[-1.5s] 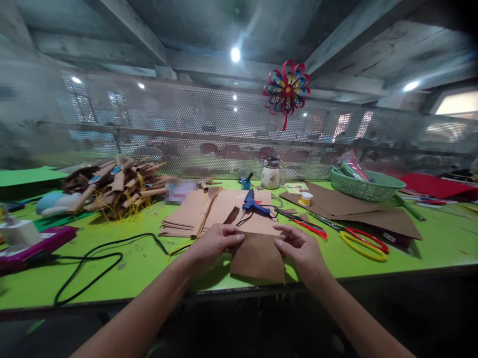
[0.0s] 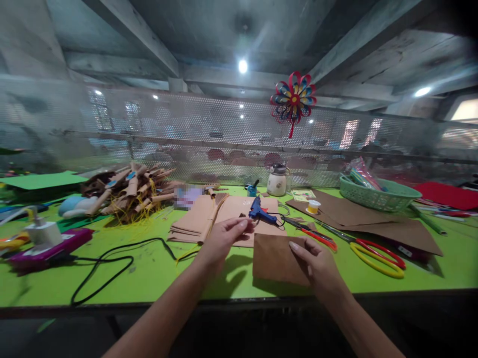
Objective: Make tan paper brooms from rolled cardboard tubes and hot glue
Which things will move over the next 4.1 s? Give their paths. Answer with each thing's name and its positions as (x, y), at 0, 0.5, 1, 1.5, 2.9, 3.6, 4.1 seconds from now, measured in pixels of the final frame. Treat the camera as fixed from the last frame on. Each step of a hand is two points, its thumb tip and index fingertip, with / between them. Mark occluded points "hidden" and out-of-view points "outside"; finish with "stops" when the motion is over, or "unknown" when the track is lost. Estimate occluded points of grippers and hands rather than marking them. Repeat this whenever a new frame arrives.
small brown paper sheet: (281, 260) (270, 258) (253, 275) (258, 267) (268, 282) (266, 284) (266, 287)
left hand: (248, 224)/(253, 223) (270, 242)/(266, 238) (261, 249)/(262, 246) (264, 245)/(266, 241) (263, 259)/(257, 254) (260, 262)/(253, 258) (258, 264)/(252, 261)
right hand: (292, 245)/(289, 242) (282, 246)/(283, 250) (280, 266)/(269, 239) (280, 257)/(280, 263) (273, 262)/(274, 258) (271, 265)/(274, 260) (272, 266)/(273, 262)

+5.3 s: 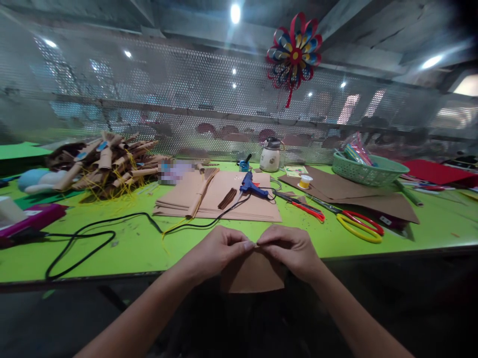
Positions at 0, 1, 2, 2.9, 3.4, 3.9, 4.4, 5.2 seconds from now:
right hand: (264, 248)/(259, 245) (261, 246)/(261, 252) (266, 248)/(263, 246) (266, 242)/(268, 249) (266, 240)/(267, 245) (264, 244)/(267, 249) (264, 245)/(268, 251) (272, 233)/(266, 246)

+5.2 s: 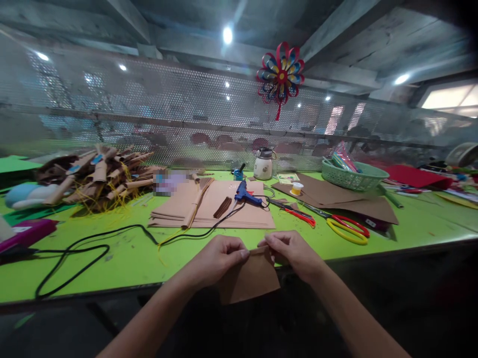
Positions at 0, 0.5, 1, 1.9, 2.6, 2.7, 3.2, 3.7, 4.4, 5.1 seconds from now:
small brown paper sheet: (251, 276) (247, 284) (251, 285) (248, 284) (246, 277) (246, 277) (238, 263) (241, 264) (243, 263) (244, 266)
left hand: (251, 255)/(240, 266) (249, 259)/(238, 271) (253, 259)/(239, 271) (237, 260)/(232, 270) (232, 253)/(226, 261) (232, 253)/(226, 261) (228, 243)/(222, 253) (231, 246)/(229, 249) (231, 246)/(228, 250) (230, 250)/(230, 251)
right hand: (265, 239)/(260, 253) (258, 251)/(272, 272) (253, 253)/(258, 265) (261, 260)/(268, 273) (257, 255)/(264, 265) (258, 255)/(264, 264) (254, 246)/(255, 253) (253, 246)/(251, 249) (256, 246)/(255, 249) (236, 249)/(238, 251)

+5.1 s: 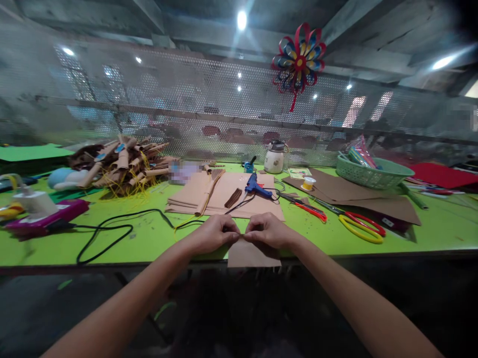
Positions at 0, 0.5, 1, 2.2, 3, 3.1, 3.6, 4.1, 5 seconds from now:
small brown paper sheet: (253, 253) (252, 251) (254, 249) (256, 238) stops
left hand: (240, 237)/(239, 238) (237, 236)/(235, 237) (239, 236)/(240, 238) (239, 251)/(246, 254) (248, 241)/(246, 246) (247, 242)/(244, 248) (245, 243)/(244, 246) (243, 246)/(239, 249) (246, 246)/(237, 254)
right hand: (246, 237)/(247, 239) (256, 236)/(256, 239) (263, 234)/(261, 236) (275, 248)/(270, 258) (267, 243)/(267, 247) (266, 243)/(268, 248) (265, 243)/(266, 246) (270, 243)/(273, 248) (270, 244)/(275, 245)

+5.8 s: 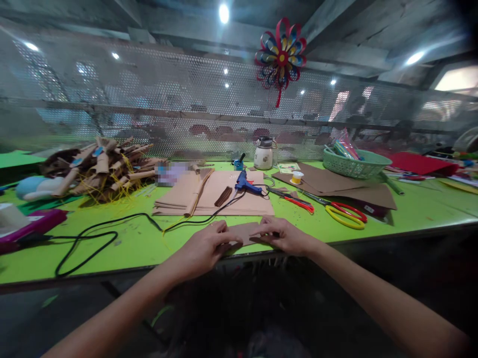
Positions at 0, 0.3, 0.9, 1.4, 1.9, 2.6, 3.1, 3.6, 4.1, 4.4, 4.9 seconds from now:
left hand: (231, 244)/(241, 245) (223, 249)/(242, 251) (217, 258)/(239, 252) (215, 260)/(228, 257) (226, 254)/(230, 254) (231, 257)/(232, 255) (226, 254)/(231, 253) (225, 248)/(225, 253) (218, 256)/(228, 254) (218, 263)/(228, 256) (219, 264)/(227, 255)
right hand: (260, 238)/(252, 238) (264, 243)/(245, 247) (278, 245)/(257, 246) (280, 246)/(260, 244) (281, 252)/(263, 249) (249, 267)/(248, 252) (252, 271)/(249, 249) (254, 270)/(248, 245) (245, 276)/(240, 245) (244, 275)/(238, 246) (263, 275)/(261, 243)

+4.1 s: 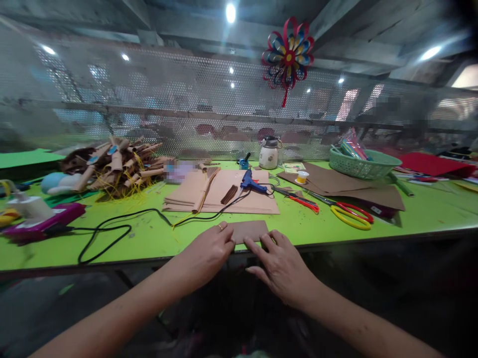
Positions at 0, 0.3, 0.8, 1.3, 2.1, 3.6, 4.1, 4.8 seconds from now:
small brown paper sheet: (249, 232) (247, 232) (248, 233) (251, 231) (250, 246) stops
left hand: (225, 250)/(234, 249) (225, 257)/(234, 251) (226, 258)/(234, 250) (238, 242)/(233, 248) (239, 228)/(240, 234) (239, 230)/(239, 234) (231, 230)/(231, 237) (230, 235)/(233, 240)
right hand: (251, 270)/(246, 240) (250, 269)/(244, 241) (268, 270)/(266, 240) (267, 241)/(264, 239) (265, 230)/(263, 234) (261, 232)/(259, 236) (266, 232)/(264, 237) (273, 238)/(269, 241)

